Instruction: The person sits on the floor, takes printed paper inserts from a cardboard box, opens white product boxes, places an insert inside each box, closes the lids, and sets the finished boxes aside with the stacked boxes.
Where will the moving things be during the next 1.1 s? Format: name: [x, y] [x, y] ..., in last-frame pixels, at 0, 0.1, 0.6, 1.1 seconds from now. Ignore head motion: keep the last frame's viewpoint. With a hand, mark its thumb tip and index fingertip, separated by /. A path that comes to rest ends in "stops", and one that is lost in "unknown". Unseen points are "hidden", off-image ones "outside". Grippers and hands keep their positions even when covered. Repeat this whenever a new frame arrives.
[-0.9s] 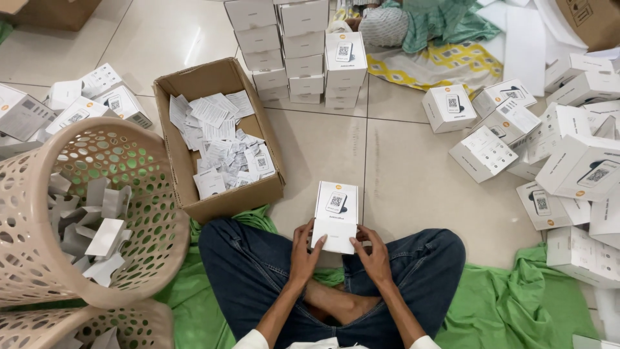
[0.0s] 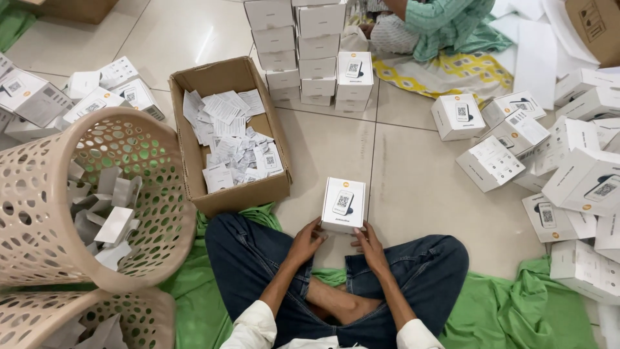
white product box with QR device picture: [344, 204] [343, 203] [370, 129] [365, 43]
left hand: [325, 237]/[319, 216] [325, 234]/[321, 216] [350, 168]/[341, 140] [347, 159]/[342, 142]
right hand: [357, 231]/[360, 221] [360, 228]/[362, 221] [386, 150]/[387, 150] [361, 144]/[360, 133]

